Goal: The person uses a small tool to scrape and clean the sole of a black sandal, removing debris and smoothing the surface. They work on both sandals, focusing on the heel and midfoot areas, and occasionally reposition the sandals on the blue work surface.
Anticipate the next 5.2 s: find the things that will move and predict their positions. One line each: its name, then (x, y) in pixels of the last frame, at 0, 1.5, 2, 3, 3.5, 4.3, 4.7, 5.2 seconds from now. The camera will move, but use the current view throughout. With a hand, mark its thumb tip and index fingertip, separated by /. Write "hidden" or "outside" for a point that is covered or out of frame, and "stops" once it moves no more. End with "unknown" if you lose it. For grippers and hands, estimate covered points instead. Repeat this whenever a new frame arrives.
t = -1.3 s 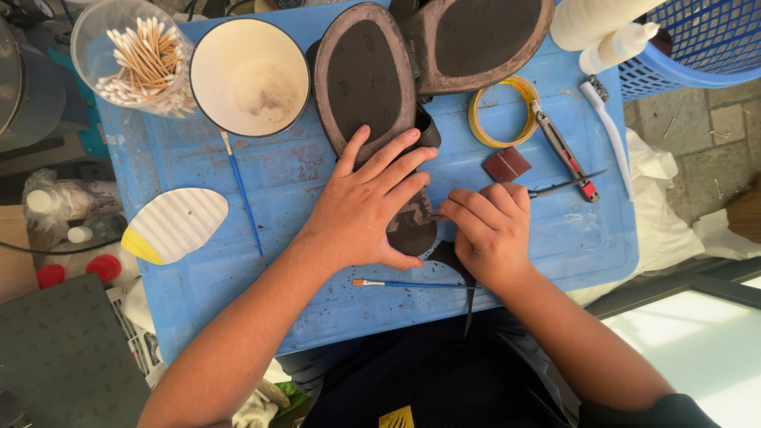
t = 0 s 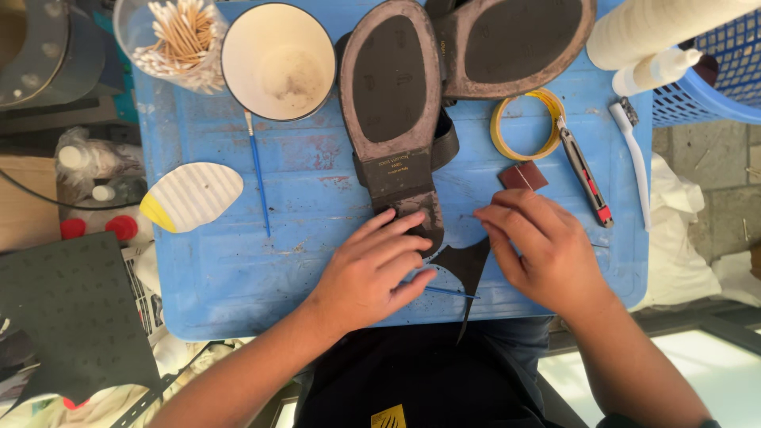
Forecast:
thin metal scraping tool: (535, 231) (571, 168) (574, 179) (572, 184) (573, 199) stops
black sandal with worn sole: (396, 137) (406, 131) stops
left hand: (434, 275)/(421, 261) (423, 278)/(444, 183) (419, 275)/(458, 174) (424, 273)/(447, 184) stops
right hand: (488, 227)/(484, 215) (470, 230)/(472, 219) (474, 223)/(470, 213) (476, 218)/(476, 214) (488, 225)/(480, 221) (475, 216)/(473, 206) (479, 220)/(475, 213) (484, 218)/(473, 210)

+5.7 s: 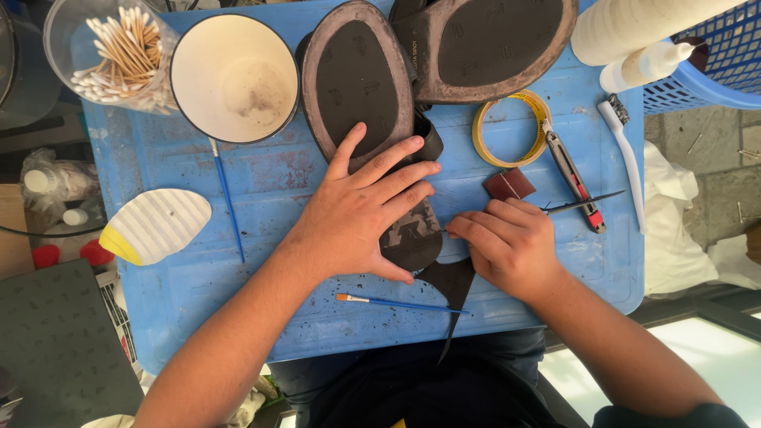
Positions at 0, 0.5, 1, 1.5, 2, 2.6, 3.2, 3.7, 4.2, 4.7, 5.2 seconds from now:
thin metal scraping tool: (552, 209) (552, 209) (550, 209) (570, 201) (550, 202) (548, 201) (545, 183) (549, 197) (544, 191) (544, 195) (545, 202)
left hand: (409, 284)/(425, 193) (408, 285)/(426, 194) (408, 286)/(426, 193) (413, 283)/(452, 220) (437, 254)/(421, 220) (416, 271)/(403, 207) (408, 293)/(430, 196) stops
right hand: (465, 229)/(452, 224) (464, 231)/(454, 225) (461, 227)/(451, 223) (471, 219)/(479, 212) (460, 226)/(464, 217) (455, 231)/(461, 218) (455, 220)/(453, 211) (457, 223)/(458, 217) (452, 212)/(453, 207) (459, 216)/(456, 210) (469, 227)/(460, 219)

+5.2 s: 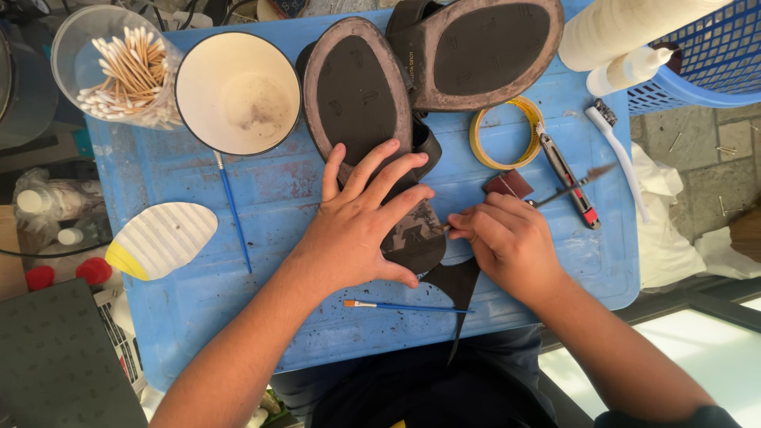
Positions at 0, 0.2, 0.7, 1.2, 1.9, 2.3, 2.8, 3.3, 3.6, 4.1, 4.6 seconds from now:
thin metal scraping tool: (541, 202) (539, 196) (541, 193) (543, 186) (539, 190) (544, 198) (545, 197) (546, 205) (545, 205) (544, 201) (546, 208)
right hand: (468, 229)/(459, 221) (463, 225)/(456, 215) (453, 221)/(453, 211) (455, 221)/(446, 210) (458, 225)/(444, 217) (462, 228)/(446, 220) (457, 222)/(448, 214) (465, 236)/(447, 226) (467, 235)/(447, 225) (461, 228)/(446, 218) (463, 230)/(452, 224)

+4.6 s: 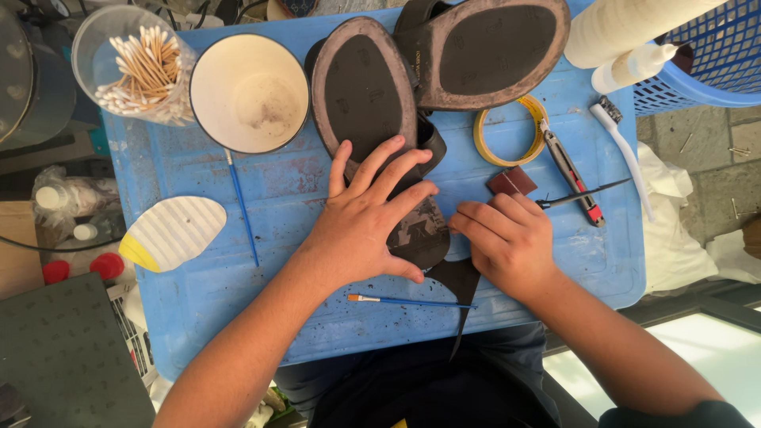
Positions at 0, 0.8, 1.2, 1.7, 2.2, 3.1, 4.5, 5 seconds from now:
thin metal scraping tool: (548, 203) (552, 210) (550, 204) (545, 192) (549, 202) (548, 204) (455, 150) (580, 196)
blue paintbrush with orange bristles: (411, 302) (411, 302) (411, 302) (411, 302) (411, 302) (411, 302) (451, 328) (428, 327)
black rubber scrap: (459, 277) (459, 277) (459, 277) (459, 277) (459, 277) (459, 277) (477, 283) (469, 291)
left hand: (416, 288)/(433, 196) (417, 288)/(434, 196) (419, 288)/(434, 196) (417, 289)/(434, 197) (420, 288)/(436, 197) (418, 288)/(434, 196) (459, 343)/(459, 292) (449, 217)/(448, 175)
right hand: (466, 226)/(455, 220) (474, 233)/(457, 225) (467, 225)/(455, 218) (463, 217)/(450, 206) (466, 231)/(454, 223) (469, 234)/(452, 224) (474, 159)/(473, 143) (462, 196)/(460, 182)

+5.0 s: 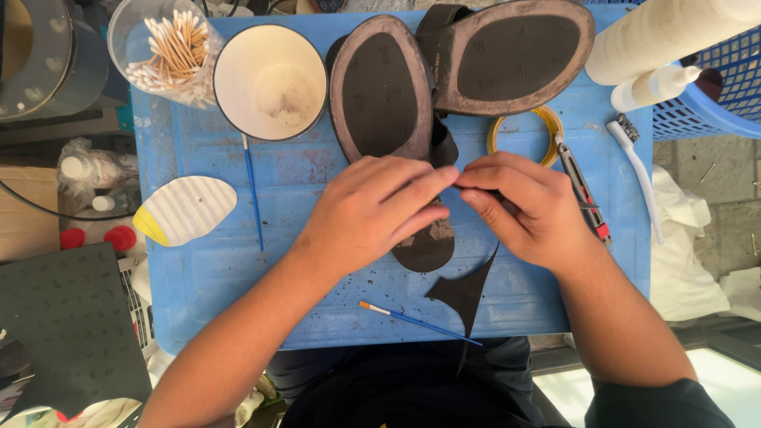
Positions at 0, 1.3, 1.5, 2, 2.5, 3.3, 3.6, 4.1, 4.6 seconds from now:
thin metal scraping tool: (583, 206) (572, 210) (570, 206) (570, 204) (563, 207) stops
left hand: (448, 214)/(451, 172) (396, 288)/(450, 197) (395, 288)/(445, 200) stops
right hand: (464, 195)/(463, 181) (464, 234)/(469, 222) (463, 233)/(468, 219) (459, 220)/(469, 208) (457, 218)/(466, 210) (456, 218)/(467, 212) (455, 218)/(467, 210) (456, 210)/(470, 208) (455, 206)/(467, 202)

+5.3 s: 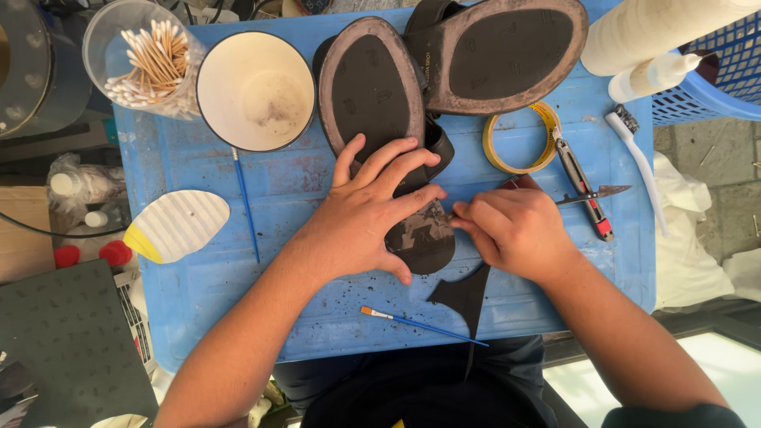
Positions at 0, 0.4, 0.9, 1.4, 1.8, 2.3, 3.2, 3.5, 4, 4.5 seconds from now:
thin metal scraping tool: (562, 201) (566, 203) (568, 194) (582, 196) (563, 172) (563, 180) (547, 164) stops
left hand: (400, 291)/(440, 202) (400, 290)/(439, 200) (404, 290)/(453, 196) (426, 265)/(416, 227) (425, 268)/(409, 241) (415, 281)/(416, 230) (410, 292)/(439, 197) stops
right hand: (456, 223)/(466, 215) (458, 222)/(469, 213) (469, 224)/(466, 209) (471, 214)/(471, 202) (473, 209)/(472, 205) (466, 212)/(468, 203) (459, 196)/(448, 189) stops

